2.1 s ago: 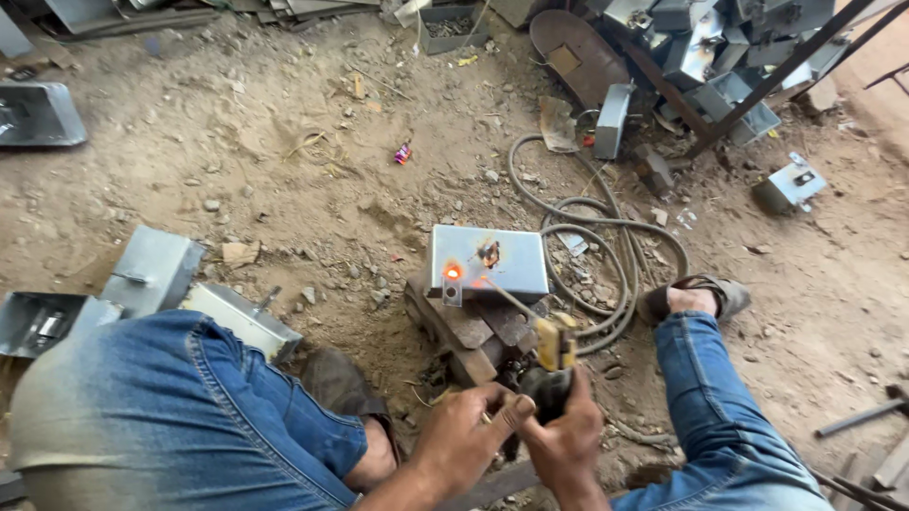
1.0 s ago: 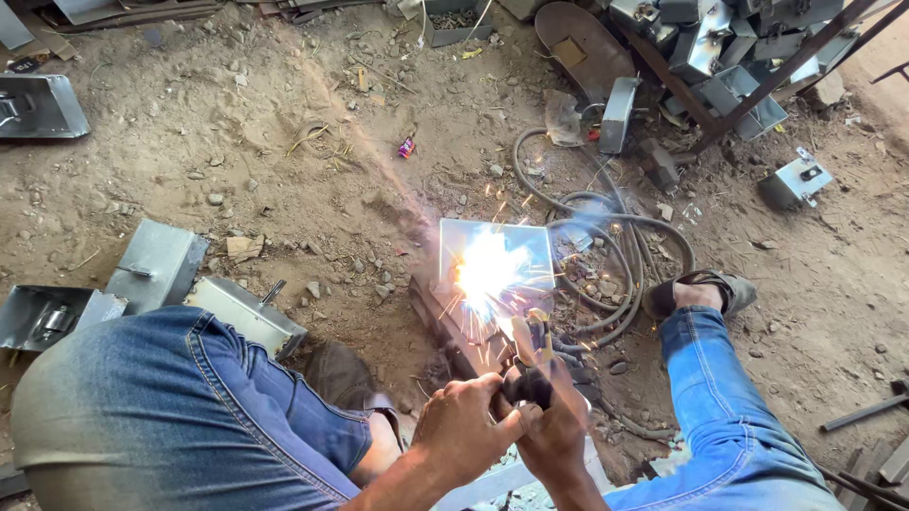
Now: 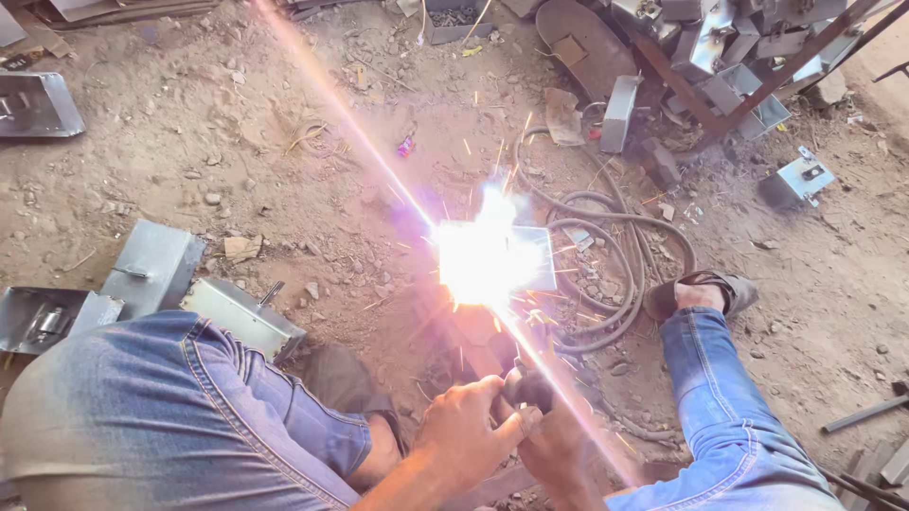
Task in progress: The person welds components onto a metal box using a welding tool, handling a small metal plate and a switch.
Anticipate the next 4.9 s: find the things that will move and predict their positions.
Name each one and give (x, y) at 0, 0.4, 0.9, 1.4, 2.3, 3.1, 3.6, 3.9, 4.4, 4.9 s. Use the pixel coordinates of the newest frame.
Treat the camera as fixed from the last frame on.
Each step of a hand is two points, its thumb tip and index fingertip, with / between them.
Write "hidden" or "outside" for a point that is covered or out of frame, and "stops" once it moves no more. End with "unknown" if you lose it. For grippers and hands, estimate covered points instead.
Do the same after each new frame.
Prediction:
yellow and black welding electrode holder: (533, 369) (555, 370) (541, 369) (540, 368) (546, 369) (496, 378) (496, 379) (495, 375) (496, 375) (525, 374)
left hand: (534, 419)/(502, 412) (546, 423)/(515, 405) (541, 420)/(512, 404) (537, 422)/(503, 415) (545, 416)/(518, 410) (536, 403)/(506, 417) (531, 390)/(491, 393) (530, 397)/(504, 397) (528, 397)/(495, 385) (546, 403)/(522, 390)
right hand: (500, 402)/(525, 371) (512, 399)/(539, 373) (505, 396)/(532, 370) (502, 396)/(525, 366) (505, 394)/(537, 370) (491, 415)/(513, 351) (518, 377)/(505, 355) (497, 394)/(511, 352) (530, 375)/(504, 361) (505, 396)/(539, 350)

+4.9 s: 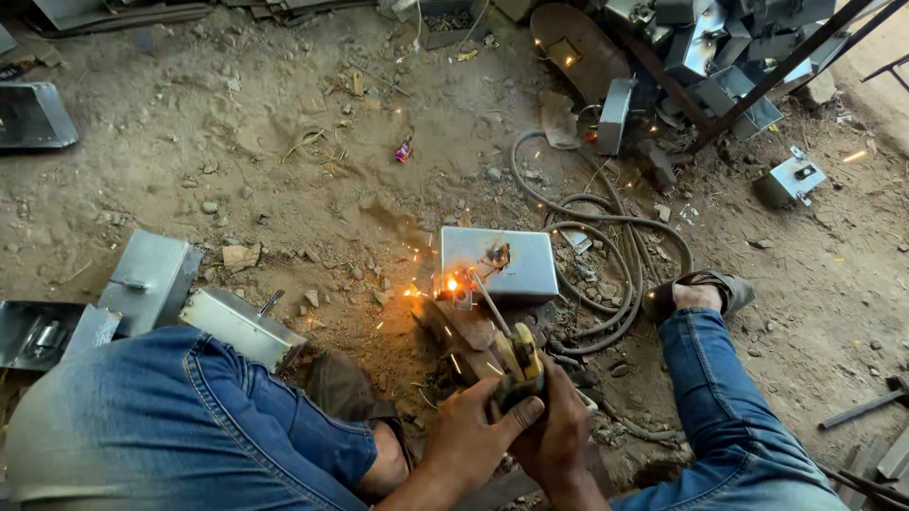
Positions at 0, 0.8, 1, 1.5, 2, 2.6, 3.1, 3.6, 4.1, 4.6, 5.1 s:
yellow and black welding electrode holder: (520, 373) (499, 370) (499, 371) (539, 368) (692, 321) (660, 303) (659, 296) (652, 292) (638, 291) (634, 291) (626, 291)
small metal plate with a hole: hidden hidden hidden hidden hidden (507, 191) (529, 198) (524, 211) (519, 222) (515, 232) (519, 226)
left hand: (541, 402)/(517, 390) (520, 401)/(502, 388) (525, 400)/(509, 391) (538, 408)/(521, 400) (463, 376)/(481, 333) (516, 195)/(516, 190) (534, 191)/(530, 191) (546, 221)/(532, 214) (517, 217)/(534, 211) (519, 224)/(526, 208) (519, 217)/(523, 194)
right hand: (500, 396)/(533, 349) (488, 401)/(503, 363) (492, 400)/(505, 362) (499, 394)/(539, 352) (709, 307)/(682, 292) (652, 293)/(650, 296) (637, 290)/(644, 291) (623, 293)/(635, 294) (608, 294)/(622, 293) (602, 296)/(616, 295) (588, 309)/(610, 308)

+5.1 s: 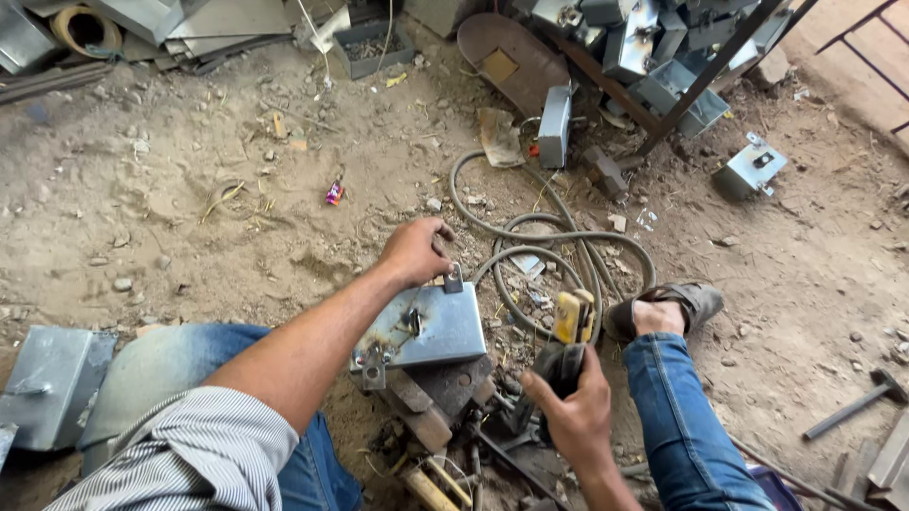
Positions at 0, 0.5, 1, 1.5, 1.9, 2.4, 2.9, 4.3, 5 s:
yellow and black welding electrode holder: (565, 351) (540, 358) (535, 362) (542, 363) (532, 365) (531, 364) (541, 366) (524, 368) (522, 367)
left hand: (449, 270)/(453, 243) (445, 268)/(451, 236) (447, 271)/(449, 237) (443, 261)/(447, 230) (446, 264)/(445, 223) (428, 251)/(437, 216) (453, 232)/(443, 215) (441, 266)/(441, 234) (440, 266)/(438, 235)
right hand: (524, 378)/(552, 368) (500, 388)/(529, 370) (496, 390)/(524, 374) (503, 388)/(529, 369) (494, 390)/(521, 375) (490, 392)/(514, 386) (498, 389)/(519, 382) (486, 389)/(511, 375) (485, 390)/(509, 377)

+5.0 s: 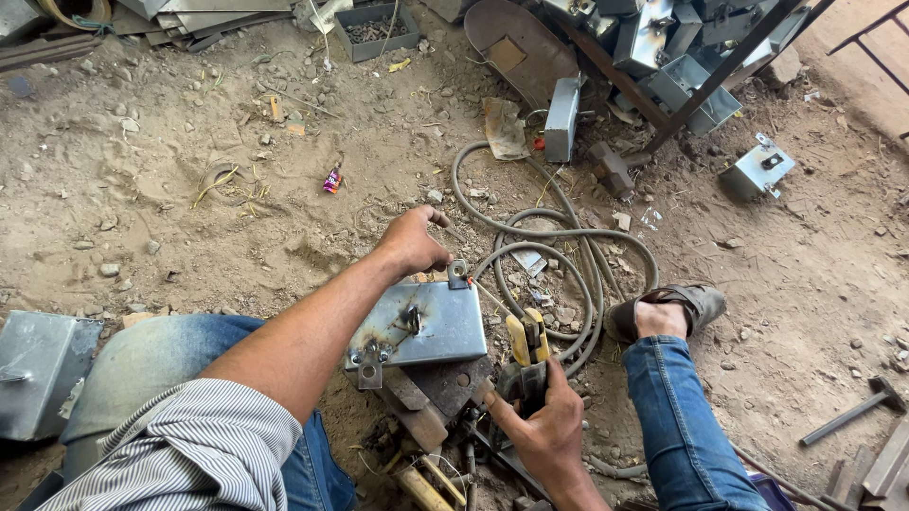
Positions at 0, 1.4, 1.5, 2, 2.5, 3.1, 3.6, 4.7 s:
yellow and black welding electrode holder: (527, 369) (530, 369) (529, 369) (550, 364) (531, 368) (507, 364) (507, 371) (528, 372)
left hand: (443, 260)/(442, 228) (453, 250)/(448, 232) (454, 246)/(450, 232) (447, 259)/(449, 236) (433, 255)/(460, 234) (347, 167)/(344, 143) (368, 192)/(363, 170) (372, 196)/(367, 176)
right hand: (488, 392)/(513, 378) (492, 398)/(517, 368) (493, 400)/(516, 388) (507, 383)/(532, 372) (493, 388)/(523, 365) (487, 392)/(503, 336) (485, 399)/(510, 346) (496, 397)/(522, 377)

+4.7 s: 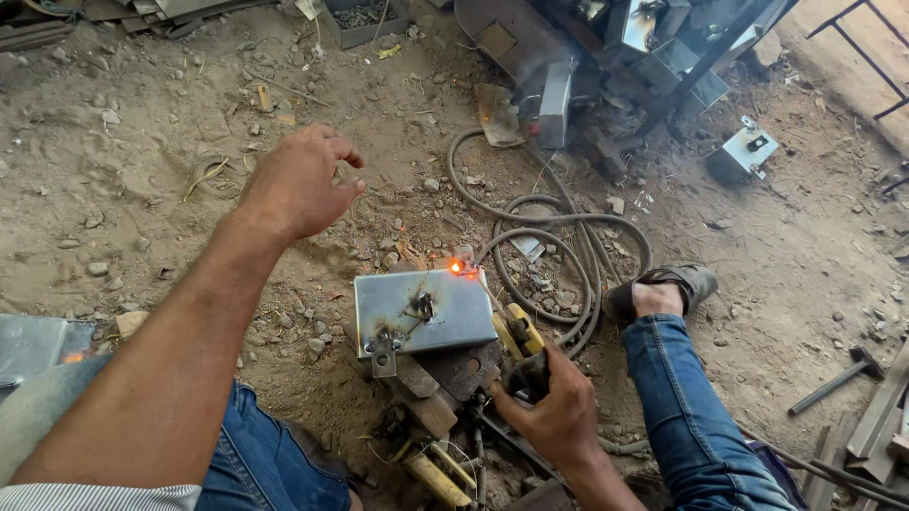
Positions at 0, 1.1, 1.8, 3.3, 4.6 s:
yellow and black welding electrode holder: (525, 361) (571, 352) (548, 352) (535, 365) (550, 353)
left hand: (363, 190)/(356, 170) (367, 196)/(362, 174) (301, 222)/(298, 198) (315, 287)/(281, 267) (330, 306)/(338, 313)
right hand: (495, 387)/(520, 366) (529, 364)/(560, 336) (555, 337)/(550, 342) (536, 384)/(525, 369) (494, 300)/(474, 307)

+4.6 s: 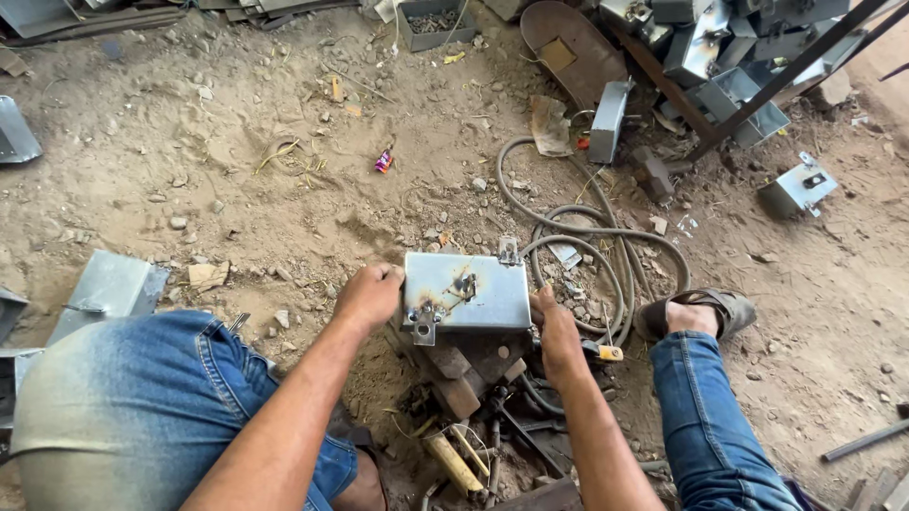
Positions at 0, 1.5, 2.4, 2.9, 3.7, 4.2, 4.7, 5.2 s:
galvanized metal box: (466, 294) (528, 298) (547, 302) (536, 312) (548, 309) outside hidden hidden
small metal plate with a hole: (508, 251) (583, 258) hidden hidden hidden hidden hidden hidden
left hand: (399, 270)/(402, 279) (447, 267)/(461, 259) (443, 296)/(420, 291) (498, 329)/(481, 333) (387, 327)/(391, 266) (391, 303)/(406, 290) (372, 339)/(370, 266) (115, 376)/(111, 345)
right hand: (547, 287)/(524, 294) (598, 332)/(565, 321) (586, 351)/(547, 333) (567, 361)/(522, 340) (577, 335)/(557, 318) (667, 115)/(646, 93) (606, 335)/(595, 314) (597, 318)/(584, 304)

